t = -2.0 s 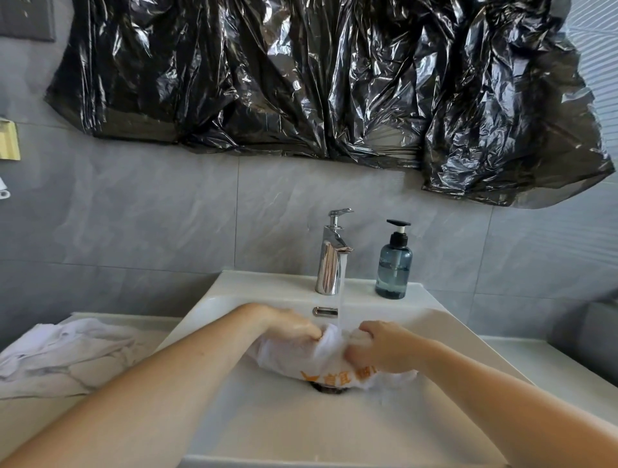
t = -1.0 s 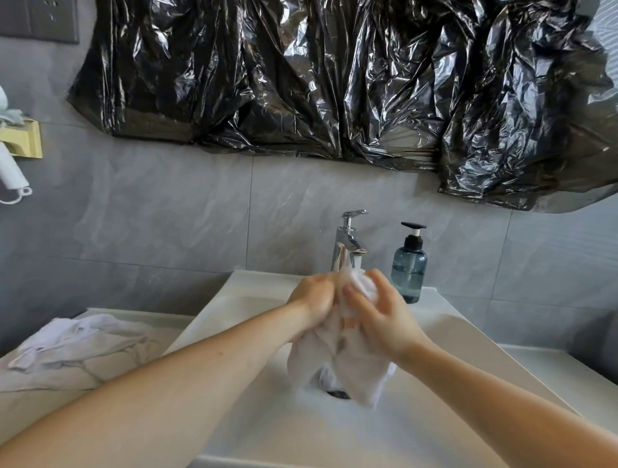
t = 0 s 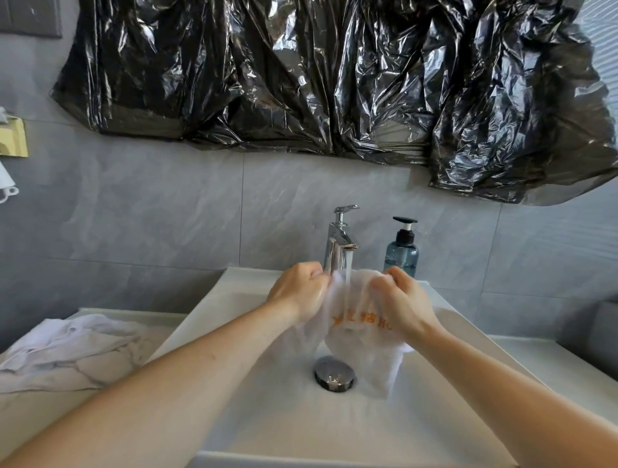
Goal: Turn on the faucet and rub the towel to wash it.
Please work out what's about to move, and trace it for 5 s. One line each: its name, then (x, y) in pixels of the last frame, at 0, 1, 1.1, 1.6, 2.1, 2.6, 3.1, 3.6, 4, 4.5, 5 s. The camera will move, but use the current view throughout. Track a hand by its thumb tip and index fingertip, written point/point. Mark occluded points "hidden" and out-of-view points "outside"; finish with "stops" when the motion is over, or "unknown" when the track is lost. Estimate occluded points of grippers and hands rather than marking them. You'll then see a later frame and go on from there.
white towel with orange lettering: (350, 323) (334, 341) (334, 340) (337, 319) (343, 329) (333, 328) (349, 318) (335, 345) (346, 323) (346, 337) (346, 330)
left hand: (327, 273)/(317, 289) (321, 321)/(316, 309) (308, 357)/(313, 321) (313, 287)/(314, 304) (329, 270)/(338, 288) (324, 261)/(332, 285) (333, 266)/(316, 277) (308, 357)/(303, 348) (339, 278)/(345, 295) (337, 274)/(343, 296) (336, 279)/(332, 298)
right hand: (377, 279)/(379, 291) (351, 342)/(361, 312) (349, 355)/(359, 313) (359, 299)/(361, 297) (357, 279)/(355, 286) (334, 281)/(331, 278) (360, 296)/(366, 287) (346, 350)/(359, 338) (359, 282)/(371, 287) (344, 293)/(356, 299) (350, 288)/(365, 300)

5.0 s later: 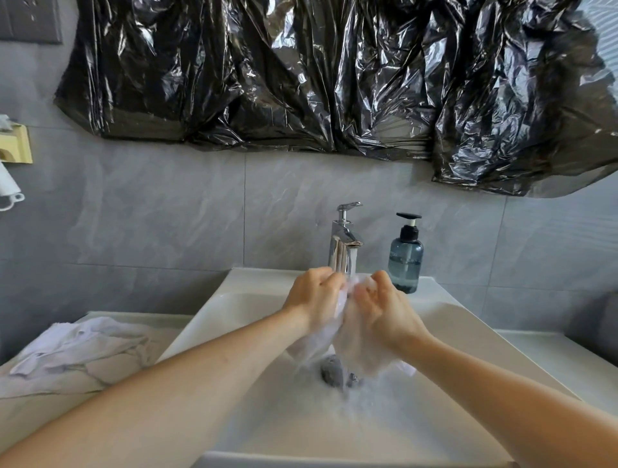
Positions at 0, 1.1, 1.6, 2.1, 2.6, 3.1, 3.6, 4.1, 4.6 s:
white towel with orange lettering: (351, 328) (343, 339) (351, 321) (348, 330) (353, 332) (345, 318) (335, 335) (343, 356) (348, 363)
left hand: (340, 277)/(337, 297) (335, 316)/(328, 310) (333, 261)/(339, 285) (336, 272)/(346, 281) (346, 273)/(349, 287) (318, 274)/(323, 285) (319, 333)/(326, 317) (321, 326)/(319, 329) (302, 353)/(307, 333)
right hand: (355, 286)/(370, 297) (354, 314)/(363, 321) (356, 285)/(357, 289) (351, 282)/(352, 289) (351, 286)/(347, 285) (374, 296)/(377, 309) (354, 355)/(345, 316) (377, 333)/(346, 330) (346, 342)/(353, 336)

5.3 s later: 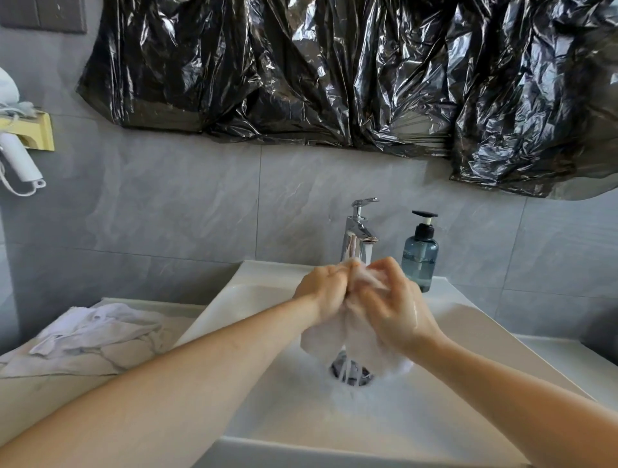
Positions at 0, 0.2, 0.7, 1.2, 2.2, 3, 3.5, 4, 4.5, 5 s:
white towel with orange lettering: (353, 326) (369, 325) (358, 328) (369, 326) (354, 334) (353, 304) (367, 301) (365, 302) (362, 300) (367, 309)
left hand: (358, 267)/(364, 276) (366, 266)/(370, 274) (359, 261)/(359, 283) (363, 277)/(377, 291) (325, 368)/(328, 314) (338, 266)/(343, 282) (350, 275)/(344, 288) (355, 274)/(349, 287) (360, 267)/(359, 282) (323, 278)/(340, 287)
right hand: (361, 284)/(368, 280) (378, 272)/(384, 282) (361, 270)/(368, 283) (390, 272)/(389, 290) (365, 359)/(370, 315) (361, 284)/(373, 289) (384, 275)/(386, 280) (380, 274)/(385, 283) (377, 270)/(382, 280) (415, 299)/(392, 300)

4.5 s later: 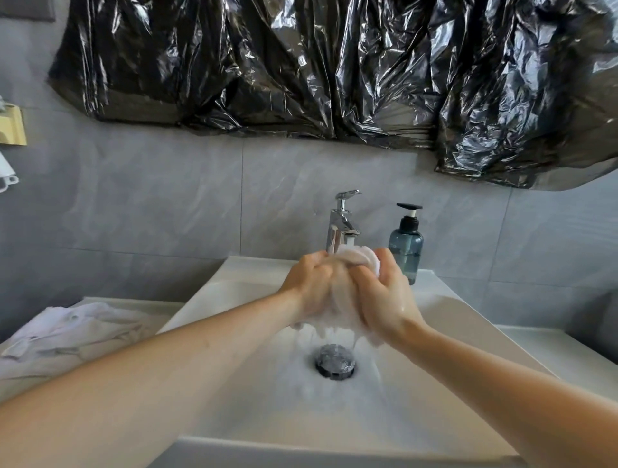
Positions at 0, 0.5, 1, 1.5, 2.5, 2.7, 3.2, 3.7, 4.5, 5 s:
white towel with orange lettering: (344, 294) (350, 303) (326, 318) (331, 354) (335, 295) (339, 310) (324, 303) (323, 293) (338, 313) (337, 320)
left hand: (341, 261)/(341, 276) (304, 273)/(322, 281) (281, 253)/(288, 264) (333, 379)/(308, 330) (329, 256)/(335, 273) (334, 268)/(333, 286) (325, 255)/(315, 281) (320, 249)/(327, 268) (335, 313)/(311, 282) (310, 263)/(308, 270)
right hand: (359, 263)/(363, 273) (397, 292)/(374, 293) (395, 299)/(363, 284) (358, 341)/(369, 305) (354, 254)/(367, 260) (350, 274)/(365, 276) (332, 280)/(346, 284) (334, 257)/(347, 262) (361, 275)/(373, 275) (363, 268)/(381, 299)

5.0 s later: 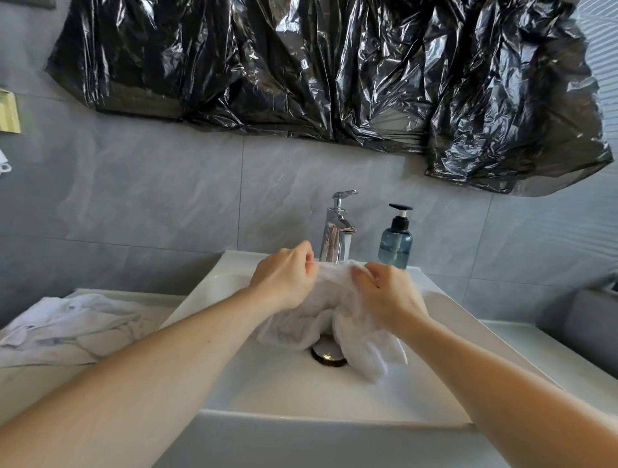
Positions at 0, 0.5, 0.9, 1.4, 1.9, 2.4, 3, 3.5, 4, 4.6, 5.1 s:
white towel with orange lettering: (334, 311) (322, 342) (327, 339) (337, 305) (335, 306) (334, 304) (335, 331) (341, 316) (342, 302) (333, 312) (349, 315)
left hand: (309, 258)/(308, 264) (307, 306)/(304, 291) (301, 310)/(298, 309) (324, 263)/(331, 280) (330, 262)/(331, 278) (316, 271)/(306, 281) (315, 297)/(299, 301) (307, 284)/(303, 293) (336, 247)/(334, 265) (339, 268)/(338, 275) (352, 268)/(354, 280)
right hand: (359, 263)/(375, 292) (331, 319)/(350, 308) (336, 324)/(344, 312) (332, 271)/(352, 269) (343, 277)/(347, 268) (343, 286)/(358, 283) (360, 305)/(364, 299) (355, 278)/(360, 289) (364, 253)/(365, 265) (339, 271)/(338, 279) (360, 267)/(353, 277)

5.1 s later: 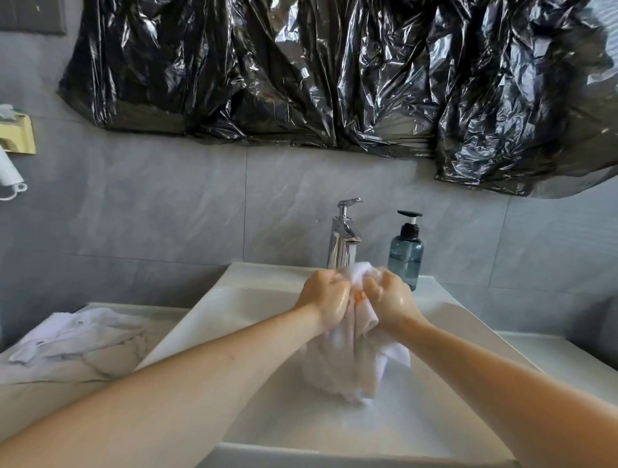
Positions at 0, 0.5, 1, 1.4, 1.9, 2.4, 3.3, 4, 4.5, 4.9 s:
white towel with orange lettering: (355, 330) (356, 326) (341, 359) (347, 331) (339, 349) (348, 308) (357, 323) (353, 303) (338, 332) (338, 351)
left hand: (357, 280)/(360, 292) (331, 275)/(324, 289) (331, 359)/(326, 332) (315, 298)/(314, 303) (322, 377)/(311, 346) (324, 273)/(321, 294) (342, 286)/(349, 290) (317, 291)/(321, 281) (303, 299)/(326, 292) (332, 329)/(325, 343)
right hand: (366, 279)/(359, 289) (375, 275)/(377, 281) (356, 368)/(356, 331) (381, 300)/(381, 313) (355, 368)/(367, 340) (361, 284)/(366, 292) (360, 289)/(355, 291) (389, 285)/(384, 283) (362, 337)/(363, 325) (358, 364)/(353, 327)

